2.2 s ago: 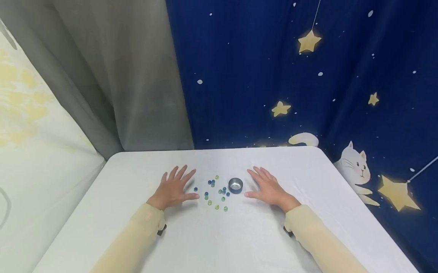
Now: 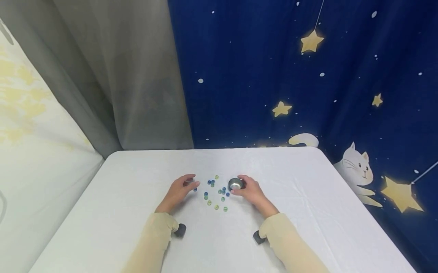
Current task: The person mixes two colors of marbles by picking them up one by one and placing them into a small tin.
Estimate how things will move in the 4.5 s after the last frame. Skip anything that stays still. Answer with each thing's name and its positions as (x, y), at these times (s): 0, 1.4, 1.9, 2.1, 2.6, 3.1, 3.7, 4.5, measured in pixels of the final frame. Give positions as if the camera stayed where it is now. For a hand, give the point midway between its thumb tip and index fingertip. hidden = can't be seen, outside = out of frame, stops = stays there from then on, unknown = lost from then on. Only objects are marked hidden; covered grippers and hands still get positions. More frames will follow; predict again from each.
dark blue glass marble: (195, 190) (195, 190) (195, 190) (195, 190) (195, 188) (194, 188) (194, 186) (201, 179)
left hand: (193, 179) (190, 183) (190, 184) (190, 185) (190, 188) (190, 188) (190, 186) (197, 180)

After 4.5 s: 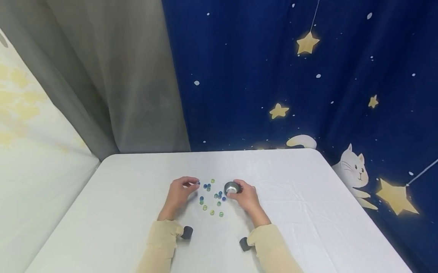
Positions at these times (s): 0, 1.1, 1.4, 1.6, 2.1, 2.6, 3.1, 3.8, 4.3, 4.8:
dark blue glass marble: (198, 183) (207, 182) (211, 182) (212, 183) (215, 182) (221, 181) (224, 183) (225, 183) hidden hidden
left hand: (194, 184) (204, 182) (207, 182) (208, 183) (211, 183) (217, 182) (220, 183) (221, 184) (217, 181) (210, 180)

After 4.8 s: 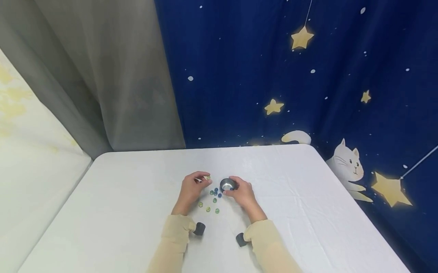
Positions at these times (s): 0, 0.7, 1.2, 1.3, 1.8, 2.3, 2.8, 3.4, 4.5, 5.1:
blue glass marble: (198, 196) (198, 196) (198, 196) (198, 196) (198, 196) (198, 195) (197, 195) (197, 189) (202, 179) (209, 178)
left hand: (206, 178) (200, 183) (196, 191) (196, 192) (192, 195) (193, 196) (193, 196) (193, 190) (198, 180) (203, 178)

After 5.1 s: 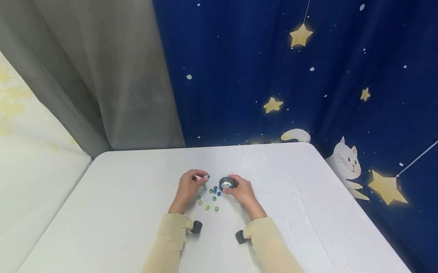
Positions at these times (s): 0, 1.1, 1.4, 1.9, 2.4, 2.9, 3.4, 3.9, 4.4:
blue glass marble: (208, 177) (220, 179) (221, 179) (224, 185) hidden hidden hidden hidden hidden
left hand: (203, 177) (216, 178) (217, 179) (217, 178) (211, 179) (205, 184) (201, 191) (194, 195) (194, 199)

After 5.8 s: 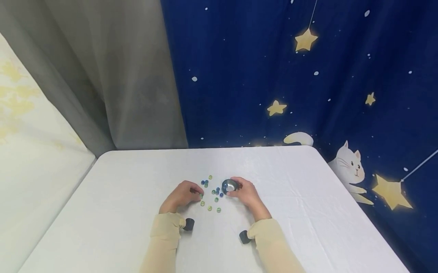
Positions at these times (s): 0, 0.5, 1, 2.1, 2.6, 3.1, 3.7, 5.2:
green glass marble: (202, 195) (202, 185) (206, 180) (217, 178) (221, 178) (224, 182) hidden hidden
left hand: (197, 196) (197, 186) (201, 181) (213, 178) (217, 177) (220, 179) (212, 178) (197, 196)

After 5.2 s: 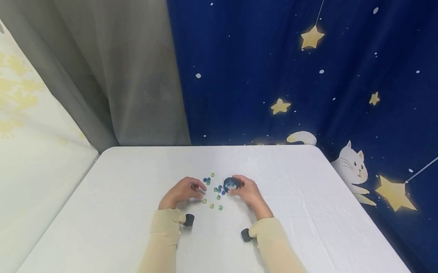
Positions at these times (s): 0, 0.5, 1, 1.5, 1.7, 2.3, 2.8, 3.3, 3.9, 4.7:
yellow-green glass marble: (205, 201) (205, 201) (205, 201) (205, 199) (205, 197) (206, 187) (212, 179) (221, 179) (224, 175) hidden
left hand: (199, 195) (200, 200) (200, 202) (200, 200) (201, 197) (203, 188) (208, 181) (217, 179) stops

